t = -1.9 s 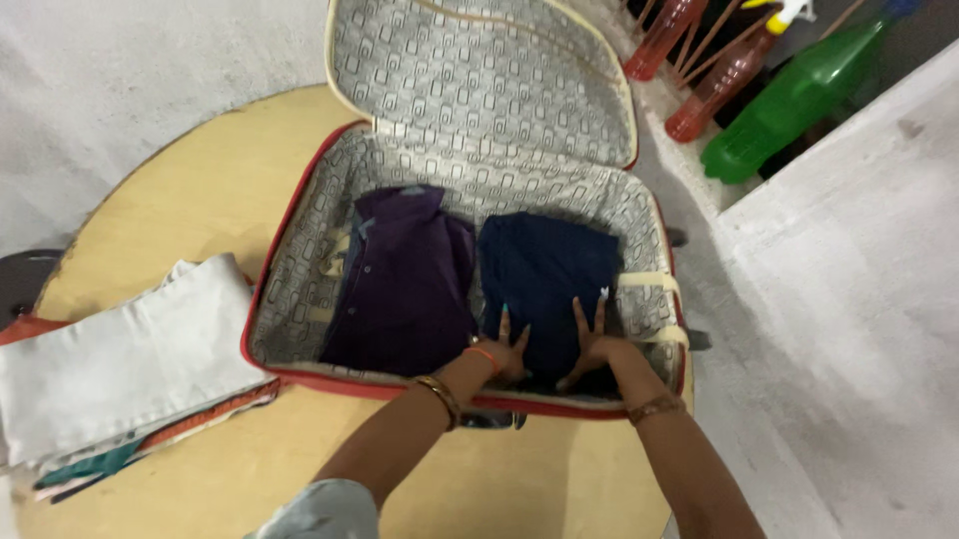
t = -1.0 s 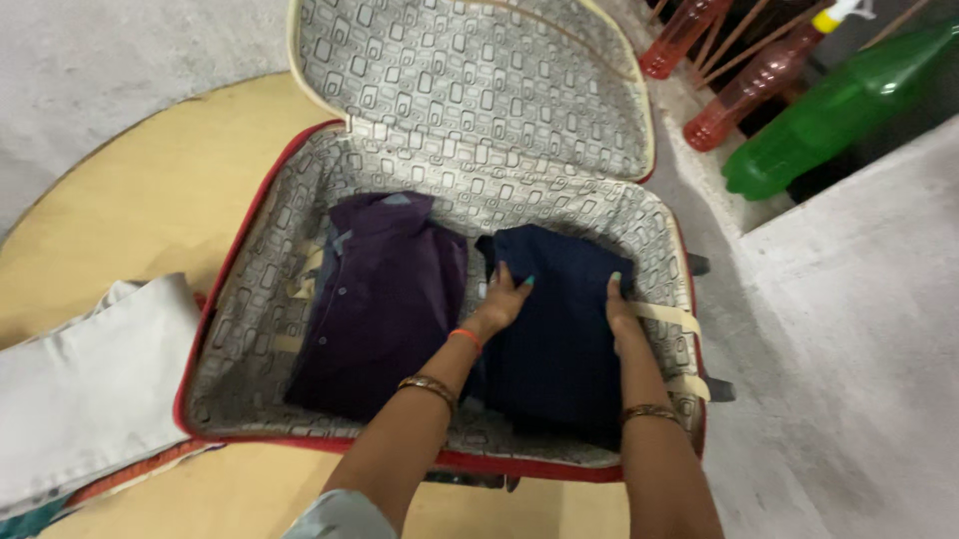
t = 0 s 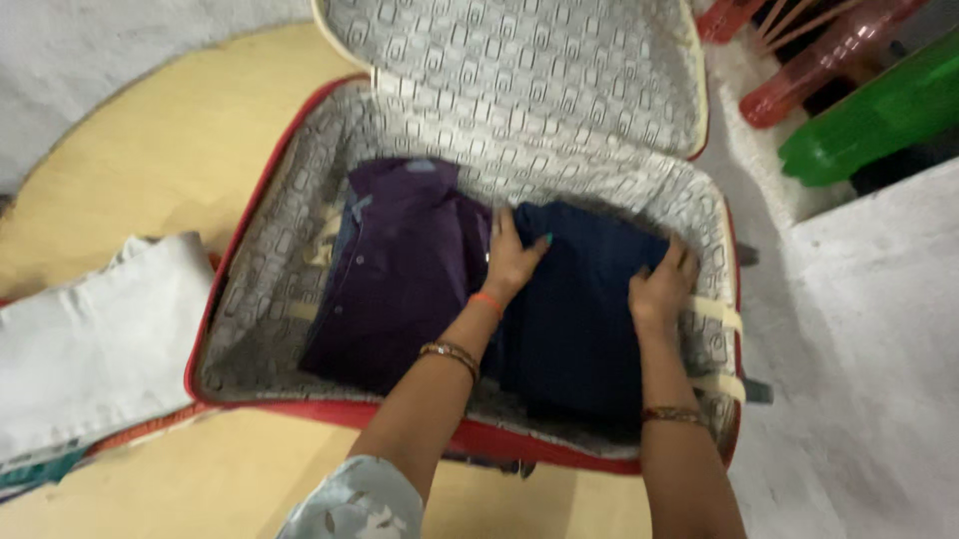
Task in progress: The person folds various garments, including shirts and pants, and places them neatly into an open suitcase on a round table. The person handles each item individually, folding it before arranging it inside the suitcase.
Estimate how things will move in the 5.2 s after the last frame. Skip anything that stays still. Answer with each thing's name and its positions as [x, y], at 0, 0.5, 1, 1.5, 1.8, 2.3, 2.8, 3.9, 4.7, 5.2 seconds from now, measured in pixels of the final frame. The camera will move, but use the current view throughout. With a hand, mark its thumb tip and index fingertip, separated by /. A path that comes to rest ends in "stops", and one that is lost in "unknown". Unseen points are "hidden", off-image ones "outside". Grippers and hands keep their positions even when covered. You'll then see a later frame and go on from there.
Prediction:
navy folded shirt: [584, 311] [586, 294] [582, 295] [588, 294] [586, 291] [587, 287] [583, 288] [581, 311] [577, 313] [581, 301]
left hand: [548, 235]/[504, 197] [527, 274]/[505, 274] [517, 266]/[498, 282] [524, 280]/[499, 301] [529, 270]/[508, 311] [534, 292]/[509, 291] [526, 294]/[505, 284] [540, 288]/[498, 244] [541, 246]/[536, 212] [535, 250]/[546, 193]
right hand: [645, 272]/[676, 237] [507, 374]/[539, 323] [516, 377]/[539, 328] [547, 352]/[561, 306] [553, 347]/[565, 300] [628, 294]/[656, 293] [620, 303]/[654, 309] [638, 284]/[667, 270] [635, 272]/[652, 239] [641, 275]/[659, 232]

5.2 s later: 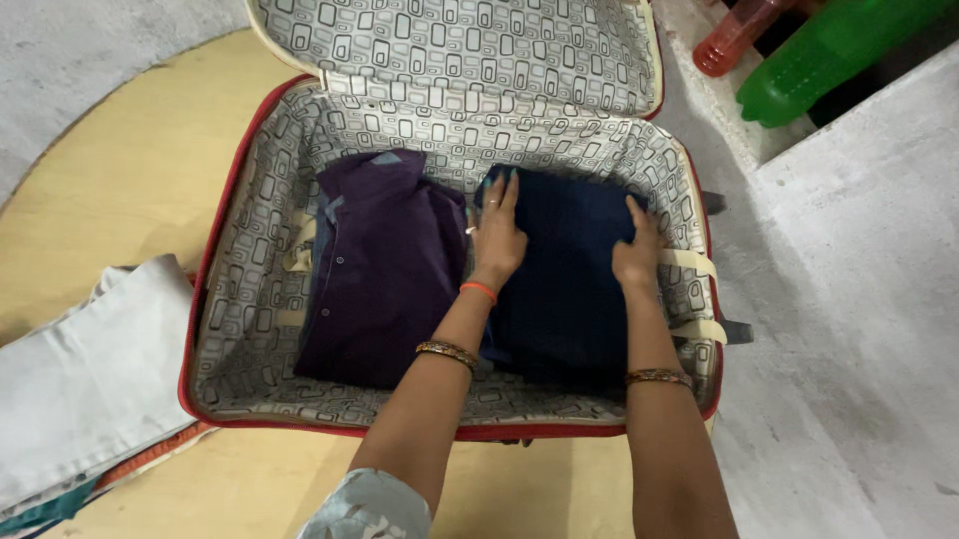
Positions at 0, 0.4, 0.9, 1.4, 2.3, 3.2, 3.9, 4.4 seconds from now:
left hand: [511, 229]/[512, 172] [576, 280]/[557, 218] [551, 283]/[543, 220] [536, 241]/[541, 213] [581, 273]/[593, 247] [620, 378]/[635, 336] [406, 336]/[427, 274] [420, 369]/[435, 299]
right hand: [619, 240]/[630, 195] [568, 279]/[606, 204] [562, 290]/[615, 217] [498, 349]/[490, 311] [635, 245]/[629, 232] [558, 250]/[591, 204] [434, 284]/[420, 245] [408, 164]/[426, 149]

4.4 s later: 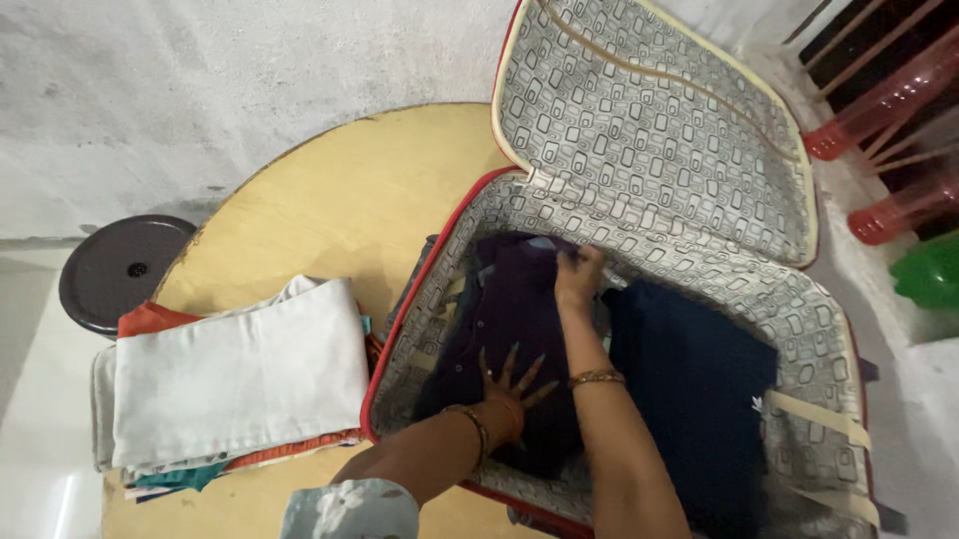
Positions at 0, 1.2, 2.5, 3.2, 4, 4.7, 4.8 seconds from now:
right hand: [562, 252]/[582, 243] [526, 286]/[518, 240] [518, 271]/[526, 254] [511, 248]/[522, 235] [500, 302]/[501, 265] [505, 308]/[526, 264] [520, 321]/[547, 273]

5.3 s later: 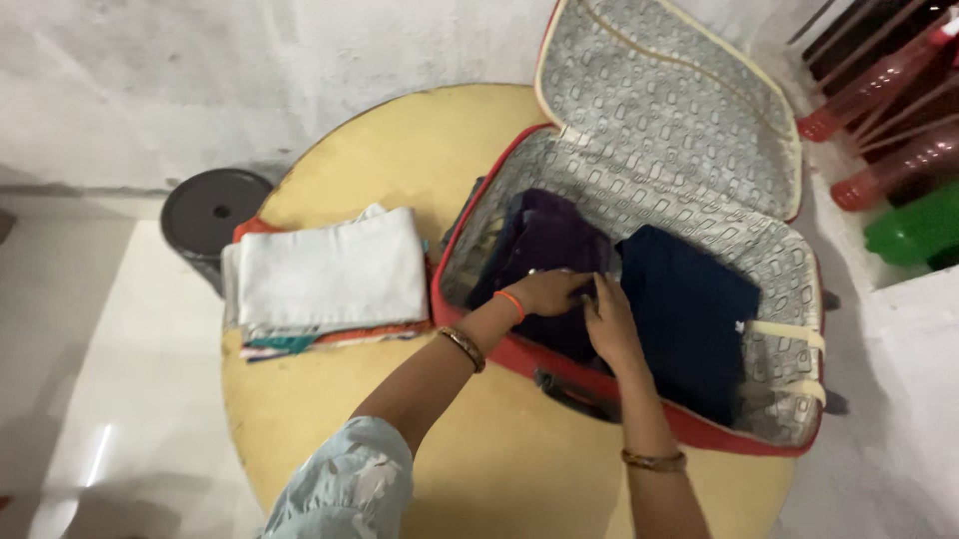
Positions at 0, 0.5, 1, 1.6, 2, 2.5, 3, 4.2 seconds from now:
folded white and grey pants: [331, 271] [331, 271] [331, 271] [331, 276] [361, 298] [365, 303] [354, 292] [337, 284]
left hand: [573, 302]/[585, 275] [523, 333]/[536, 297] [395, 296]/[413, 267] [395, 257]/[406, 235] [420, 233]/[432, 222] [431, 237]/[424, 234] [400, 214]/[388, 228] [308, 242]/[333, 205]
right hand: [588, 296]/[601, 271] [528, 329]/[539, 297] [405, 304]/[418, 264] [422, 340]/[441, 330] [422, 343]/[438, 338] [403, 348]/[424, 342] [359, 344]/[369, 339] [311, 328]/[371, 318]

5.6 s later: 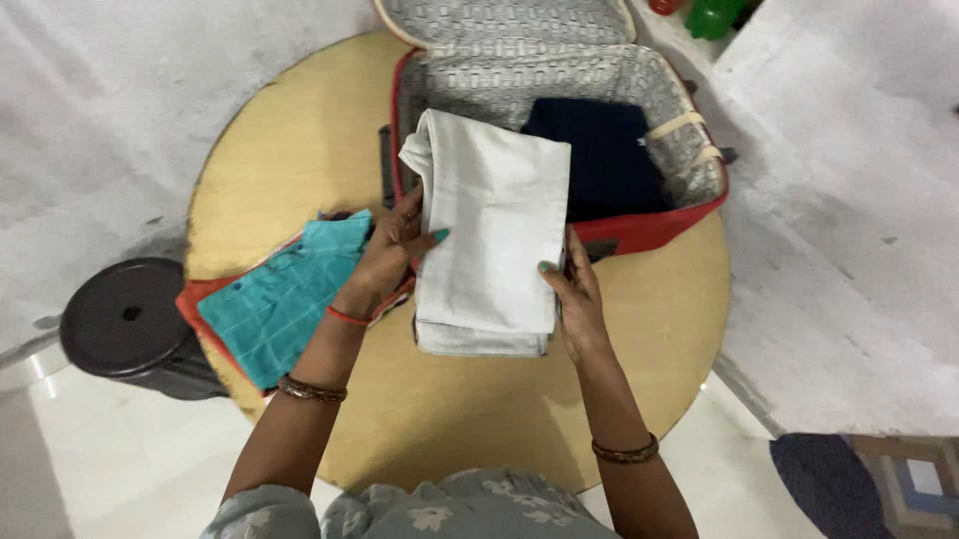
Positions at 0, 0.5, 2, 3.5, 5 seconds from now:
folded white and grey pants: [490, 232] [583, 224] [589, 153] [592, 159] [584, 147]
left hand: [442, 241]/[434, 183] [569, 222]/[553, 171] [587, 141]/[559, 112] [632, 175]/[625, 136] [619, 193]/[621, 177]
right hand: [540, 267]/[564, 226] [655, 245]/[672, 212] [645, 144]/[650, 113] [629, 137]/[631, 136] [550, 140]/[547, 114]

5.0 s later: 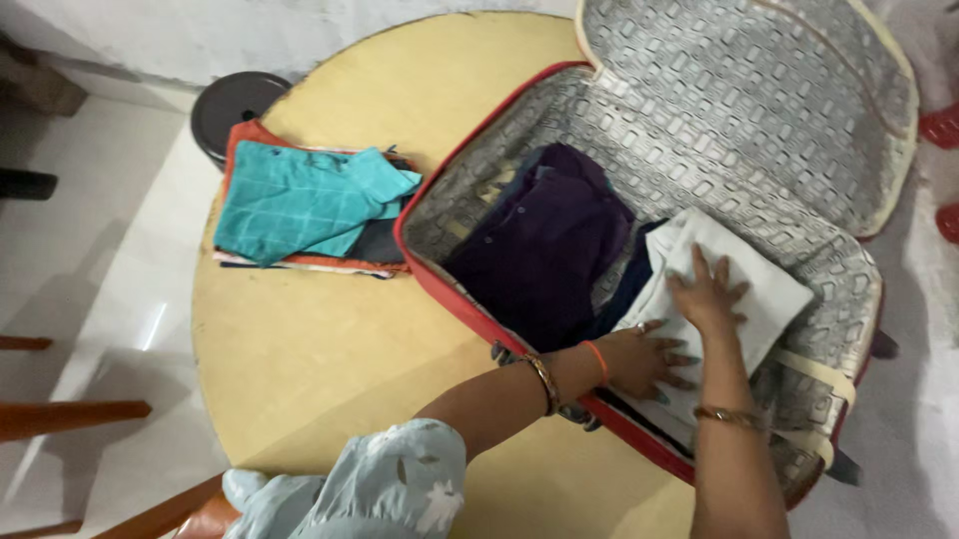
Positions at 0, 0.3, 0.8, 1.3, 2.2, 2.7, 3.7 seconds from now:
left hand: [663, 397]/[689, 385] [615, 331]/[635, 305] [479, 249]/[498, 210] [367, 224]/[369, 184] [261, 221]/[243, 196] [255, 225]/[248, 211] [218, 224]/[244, 228]
right hand: [669, 278]/[697, 251] [644, 310]/[659, 280] [476, 254]/[485, 216] [362, 239]/[369, 196] [369, 243]/[388, 228] [356, 232]/[374, 228] [360, 215]/[389, 198]

